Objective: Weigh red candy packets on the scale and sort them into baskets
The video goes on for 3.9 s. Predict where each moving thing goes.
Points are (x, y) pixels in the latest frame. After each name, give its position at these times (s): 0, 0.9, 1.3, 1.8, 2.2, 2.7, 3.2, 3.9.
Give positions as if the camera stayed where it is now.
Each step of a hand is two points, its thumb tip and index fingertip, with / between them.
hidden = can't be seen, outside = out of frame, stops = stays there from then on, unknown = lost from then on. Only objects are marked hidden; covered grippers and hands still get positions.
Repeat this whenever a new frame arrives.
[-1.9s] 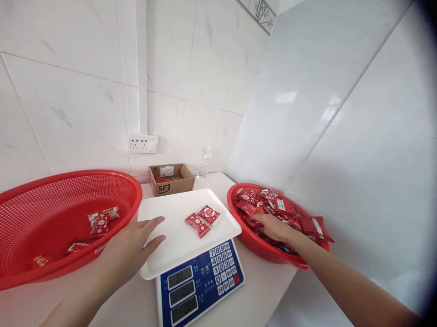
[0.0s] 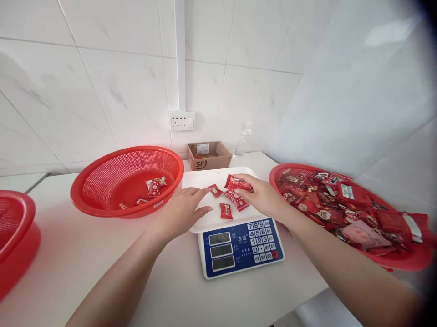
tiny red wrapped candy: (215, 191) (215, 191) (215, 191) (205, 179) hidden hidden hidden hidden
red candy packet with black and white lettering: (238, 183) (226, 196) (226, 196) (226, 196) (226, 196) (217, 190) (210, 186) hidden
left hand: (211, 206)/(213, 187) (204, 202)/(204, 186) (206, 205)/(206, 189) (217, 200)/(212, 180) (235, 202)/(227, 183) (246, 201)/(239, 181) (261, 208)/(255, 190) (243, 191)/(237, 177)
right hand: (237, 189)/(230, 177) (292, 231)/(291, 226) (290, 231)/(288, 227) (292, 231)/(287, 227) (294, 233)/(288, 228) (294, 234)/(288, 230) unknown

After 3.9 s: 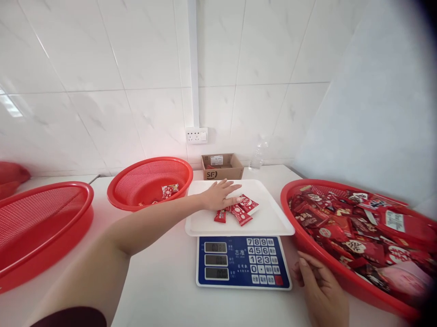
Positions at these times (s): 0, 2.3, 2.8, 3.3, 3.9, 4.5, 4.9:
small red candy with pale label: (221, 215) (221, 215) (221, 215) (221, 215) (206, 197) (140, 190) (140, 190)
red plastic mesh basket: (151, 183) (36, 275) (28, 234) stops
left hand: (243, 202)/(242, 188) (84, 215)/(105, 207) (140, 193)/(146, 185) (211, 199)/(209, 180) (207, 189)/(210, 187) (220, 203)/(220, 185) (276, 227)/(270, 210)

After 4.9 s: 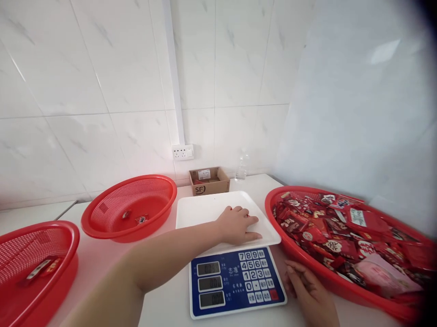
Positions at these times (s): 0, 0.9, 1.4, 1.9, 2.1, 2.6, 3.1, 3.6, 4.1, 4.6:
red candy packet with gold and white circles: hidden hidden hidden hidden hidden hidden hidden hidden (287, 201) (214, 221)
right hand: (287, 265)/(286, 264) (282, 269)/(278, 265) (328, 256)/(309, 241) (291, 239)/(288, 235) (299, 236)/(285, 226) (305, 207)/(308, 198) (287, 232)/(283, 212) (291, 217)/(289, 209) (287, 203)/(292, 202) (241, 209)/(248, 206)

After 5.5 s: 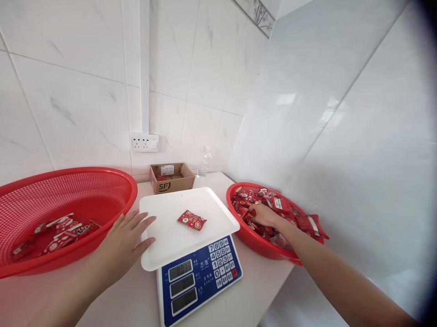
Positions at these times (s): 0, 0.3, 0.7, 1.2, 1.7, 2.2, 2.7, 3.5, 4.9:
orange-red candy packet: hidden (254, 199) (226, 190) (204, 204) stops
red candy packet with white characters: hidden hidden hidden hidden hidden hidden hidden (213, 208) (208, 235)
left hand: (151, 235)/(154, 218) (152, 235)/(155, 218) (151, 235)/(155, 218) (150, 225)/(150, 212) (152, 225)/(151, 214) (153, 227)/(153, 215) (154, 228)/(153, 216) stops
right hand: (252, 219)/(249, 213) (265, 204)/(255, 198) (236, 192)/(236, 180) (253, 221)/(248, 213) (248, 214)/(247, 216) (239, 216)/(236, 216) (255, 204)/(252, 203) (212, 194)/(211, 194) (247, 213)/(244, 214)

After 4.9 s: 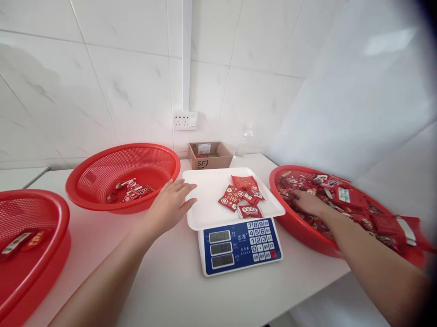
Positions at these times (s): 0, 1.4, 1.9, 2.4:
red candy packet with white characters: (249, 211) (249, 211) (253, 192) hidden
narrow red wrapped candy: (250, 197) (250, 197) (248, 206) (247, 209)
right hand: (293, 199)/(289, 199) (279, 200)/(273, 188) (253, 203)/(248, 206) (243, 205)/(236, 194)

